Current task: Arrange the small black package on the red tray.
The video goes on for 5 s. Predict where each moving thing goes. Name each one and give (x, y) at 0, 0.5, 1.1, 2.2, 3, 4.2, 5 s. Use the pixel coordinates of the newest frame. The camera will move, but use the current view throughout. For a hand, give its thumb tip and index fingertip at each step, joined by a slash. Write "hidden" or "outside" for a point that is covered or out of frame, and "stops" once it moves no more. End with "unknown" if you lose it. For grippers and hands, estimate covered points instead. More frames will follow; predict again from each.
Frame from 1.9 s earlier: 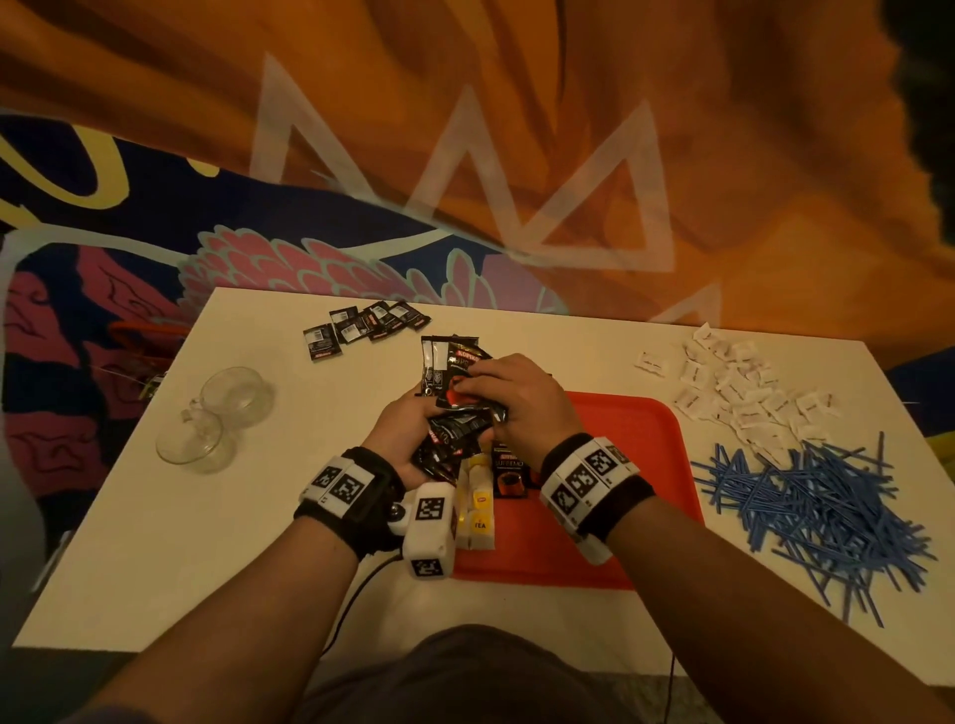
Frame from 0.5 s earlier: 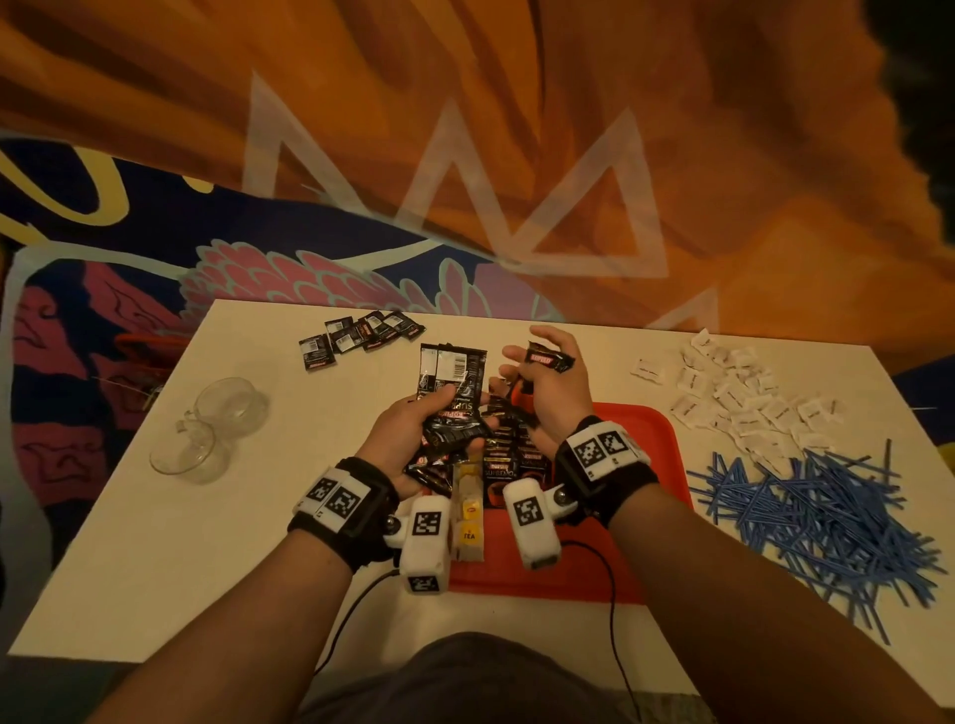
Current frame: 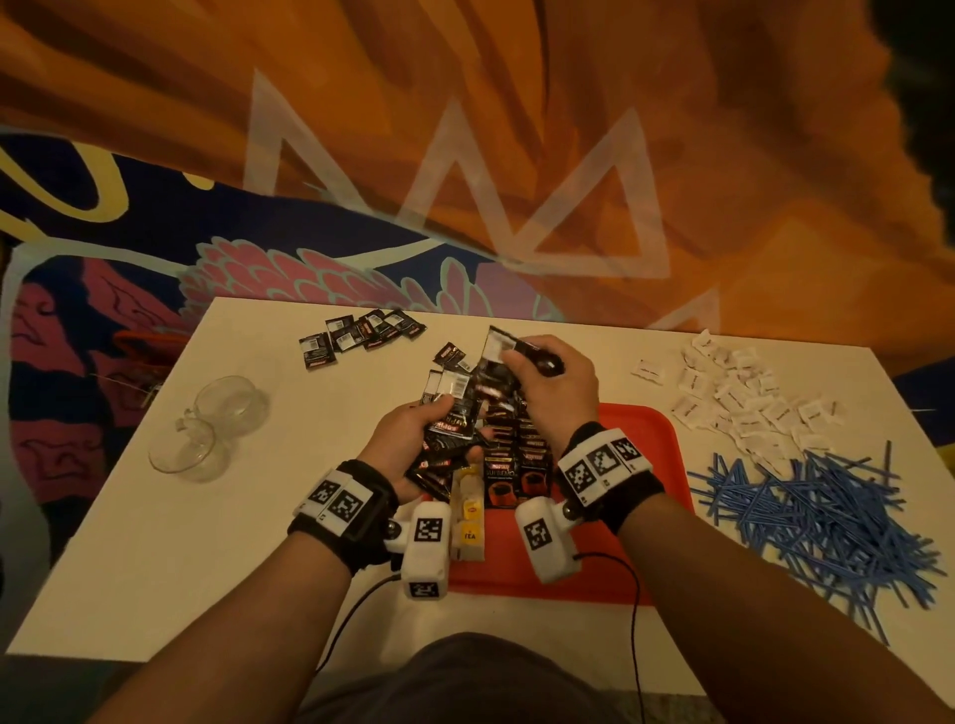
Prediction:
left hand: (457, 396)/(478, 411) (453, 391)/(468, 402) (454, 386)/(474, 395) (433, 377)/(470, 392) (452, 407)/(463, 399) (444, 406)/(451, 404) (454, 413)/(458, 403)
right hand: (505, 353)/(508, 352) (486, 426)/(458, 408) (469, 388)/(489, 390) (481, 421)/(462, 408) (485, 403)/(491, 389) (483, 413)/(473, 387) (511, 392)/(518, 355)

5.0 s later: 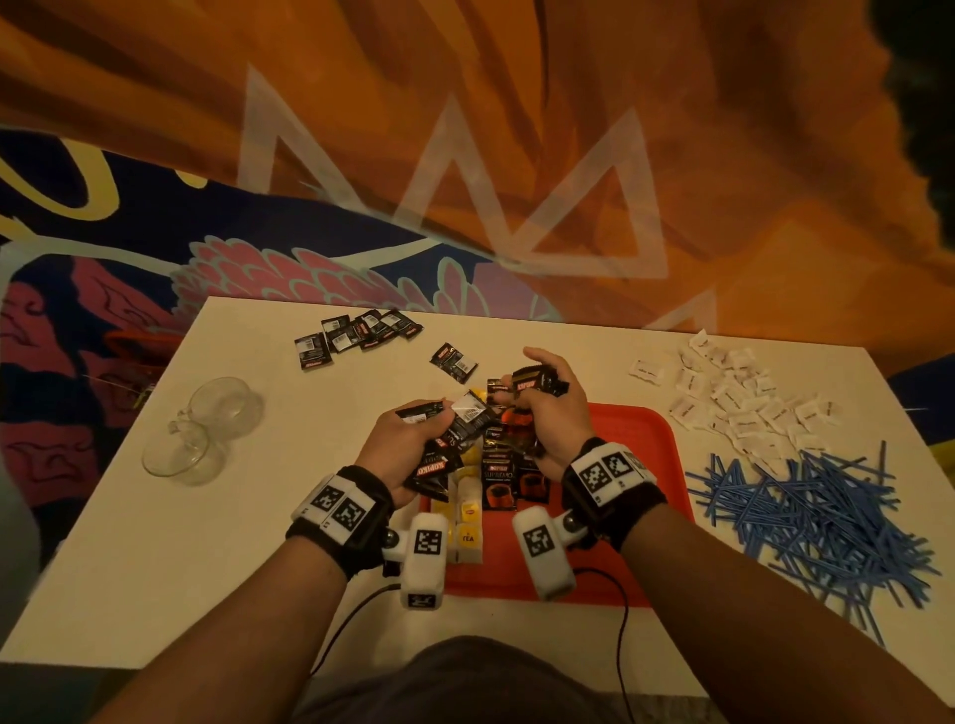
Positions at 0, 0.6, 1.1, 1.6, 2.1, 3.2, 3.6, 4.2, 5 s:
bunch of black coffee sachets: (445, 443) (455, 437) (441, 441) (435, 451) (454, 441) (436, 421) (468, 396) (481, 405) (472, 422)
left hand: (453, 416)/(456, 406) (449, 393)/(457, 409) (437, 406)/(442, 405) (434, 418)/(446, 419) (453, 404)/(462, 405) (428, 399)/(424, 375) (424, 391)/(424, 362) (446, 411)/(450, 383) (451, 406)/(446, 411)
right hand: (510, 395)/(517, 358) (464, 403)/(472, 401) (489, 438)/(461, 411) (482, 423)/(494, 403) (456, 419)/(469, 411) (501, 391)/(509, 392) (483, 416)/(487, 418) (475, 398)/(467, 393) (485, 407)/(506, 400)

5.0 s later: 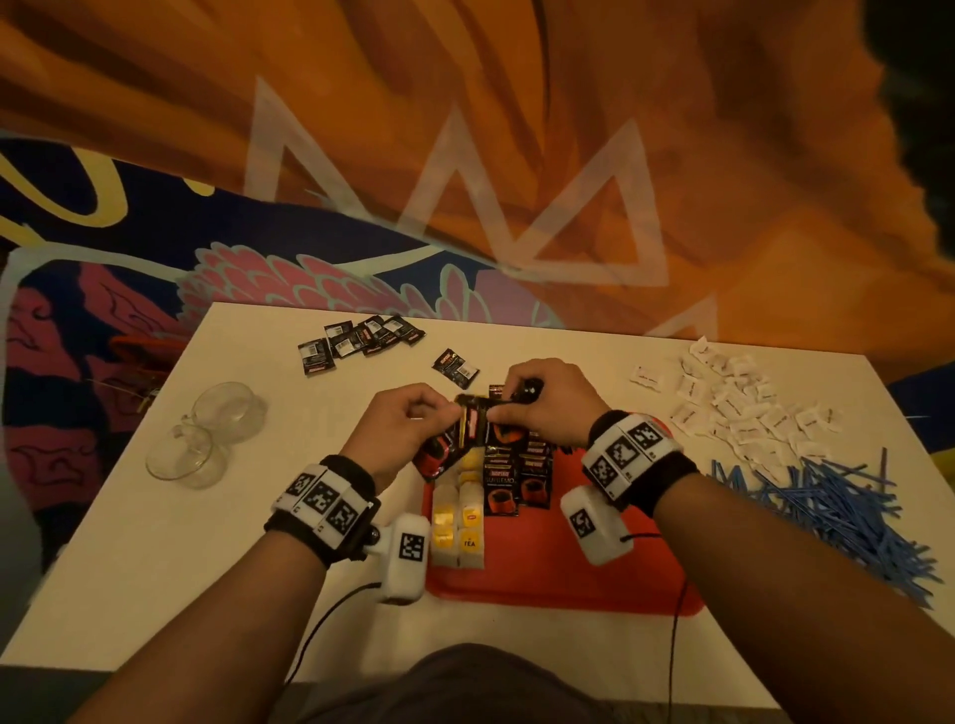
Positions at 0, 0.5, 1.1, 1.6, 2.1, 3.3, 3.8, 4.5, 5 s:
bunch of black coffee sachets: (475, 427) (490, 407) (507, 420) (519, 428) (523, 401) (526, 424) (493, 415) (456, 486) (440, 500)
black coffee sachet: hidden hidden hidden hidden hidden hidden (521, 448) (550, 489) (534, 491)
left hand: (454, 411)/(449, 415) (461, 382)/(453, 378) (494, 390)/(478, 382) (522, 429)/(547, 412) (554, 424)/(551, 394) (565, 411)/(564, 406) (528, 412)/(517, 400) (466, 460)/(471, 464) (457, 491)/(456, 479)
right hand: (488, 412)/(508, 405) (499, 388)/(504, 396) (487, 409)/(497, 380) (518, 408)/(501, 373) (519, 458)/(507, 387) (508, 485)/(509, 345) (521, 440)/(531, 431) (561, 498)/(563, 494) (542, 496)/(549, 496)

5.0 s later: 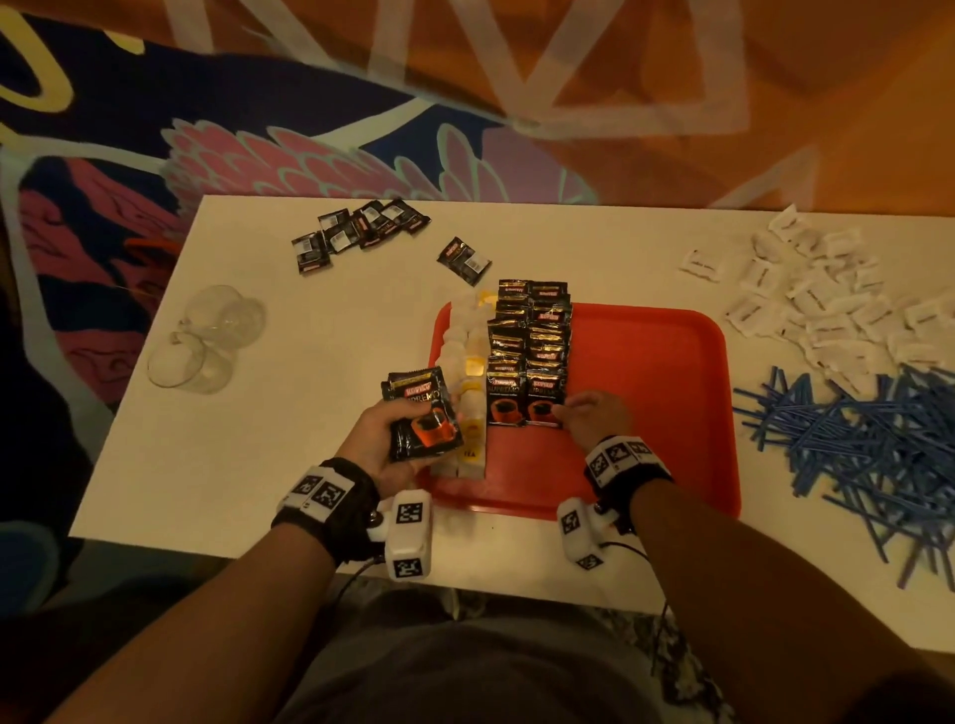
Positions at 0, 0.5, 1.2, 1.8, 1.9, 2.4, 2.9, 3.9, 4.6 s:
bunch of black coffee sachets: (422, 415) (439, 410) (455, 375) (383, 406) (375, 410) (381, 415) (434, 388) (441, 399) (417, 414)
black coffee sachet: hidden hidden hidden hidden hidden hidden (462, 406) (533, 421) (543, 416)
left hand: (435, 408)/(446, 391) (456, 408)/(455, 384) (488, 371)/(488, 354) (405, 390)/(405, 388) (395, 393)/(396, 390) (390, 396)/(405, 395) (458, 390)/(457, 368) (472, 386)/(475, 391) (433, 397)/(447, 397)
right hand: (553, 406)/(561, 405) (556, 397)/(569, 402) (505, 417)/(507, 405) (512, 426)/(521, 420) (513, 425)/(522, 422) (514, 424)/(527, 420) (478, 402)/(483, 403) (541, 429)/(548, 421) (553, 423)/(565, 423)

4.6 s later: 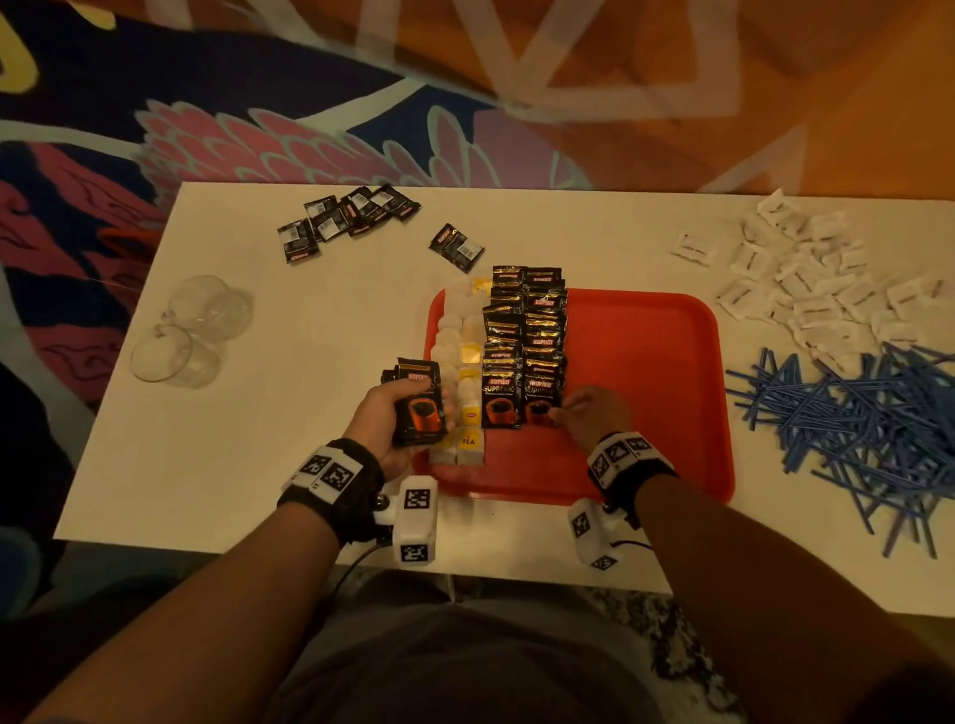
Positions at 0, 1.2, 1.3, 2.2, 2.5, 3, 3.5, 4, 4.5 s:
bunch of black coffee sachets: (416, 402) (442, 370) (439, 368) (391, 407) (400, 408) (446, 376) (446, 369) (476, 374) hidden
black coffee sachet: hidden (469, 404) (468, 407) (500, 414) (501, 416) hidden hidden hidden hidden
black coffee sachet: hidden hidden hidden hidden hidden hidden (473, 398) (520, 411) (540, 416)
left hand: (432, 384)/(446, 384) (470, 365)/(468, 348) (469, 366)/(465, 348) (408, 390)/(409, 374) (410, 392)/(422, 380) (473, 372)/(464, 358) (478, 368)/(474, 360) (495, 374)/(505, 353) (489, 441)/(502, 405)
right hand: (551, 408)/(562, 408) (480, 421)/(475, 410) (485, 421)/(480, 416) (511, 421)/(521, 421) (516, 418)/(527, 419) (475, 393)/(485, 393) (478, 413)/(478, 402) (532, 418)/(533, 414) (547, 426)/(564, 415)

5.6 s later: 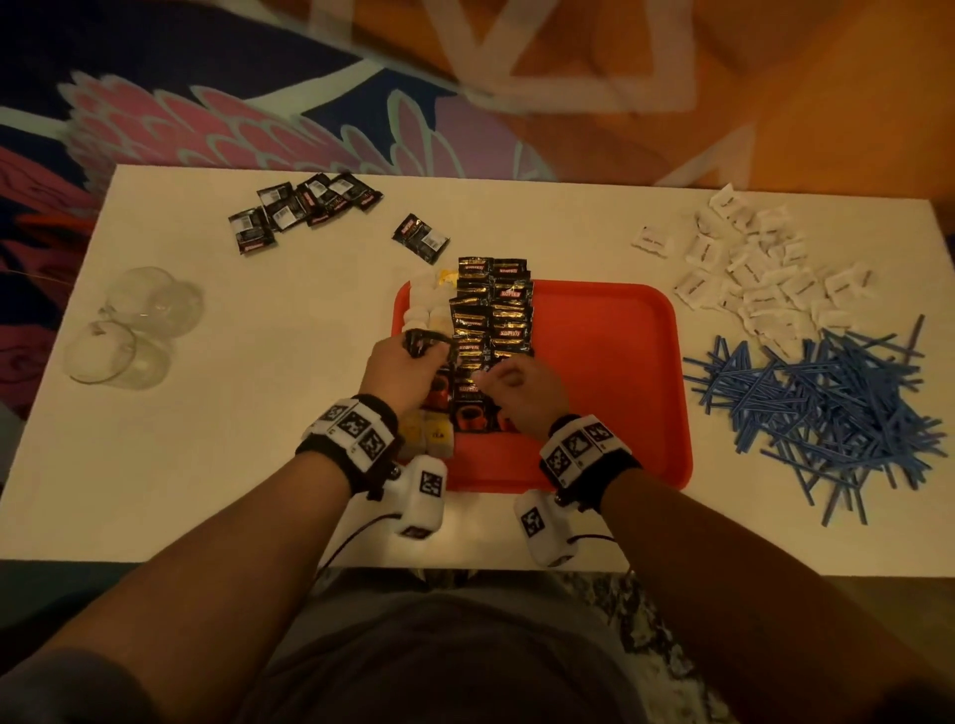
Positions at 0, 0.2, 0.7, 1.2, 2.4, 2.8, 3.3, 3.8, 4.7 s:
bunch of black coffee sachets: (430, 361) (422, 341) (396, 349) (390, 380) (386, 384) (377, 355) (405, 370) hidden hidden
black coffee sachet: hidden (449, 363) (428, 377) (472, 410) (463, 421) hidden hidden hidden hidden
black coffee sachet: hidden hidden hidden hidden hidden (401, 385) (429, 403) (506, 427) (509, 425)
left hand: (443, 341)/(447, 344) (453, 336)/(449, 321) (429, 342)/(427, 340) (410, 366)/(411, 363) (401, 374)/(399, 364) (402, 348)/(403, 340) (430, 379)/(435, 367) (447, 404)/(463, 393) (454, 425)/(471, 397)
right hand: (473, 371)/(487, 378) (439, 374)/(445, 372) (435, 389)/(436, 380) (486, 426)/(493, 415) (454, 403)/(466, 408) (408, 402)/(413, 394) (432, 415)/(436, 398) (515, 439)/(522, 434) (517, 427)/(534, 418)

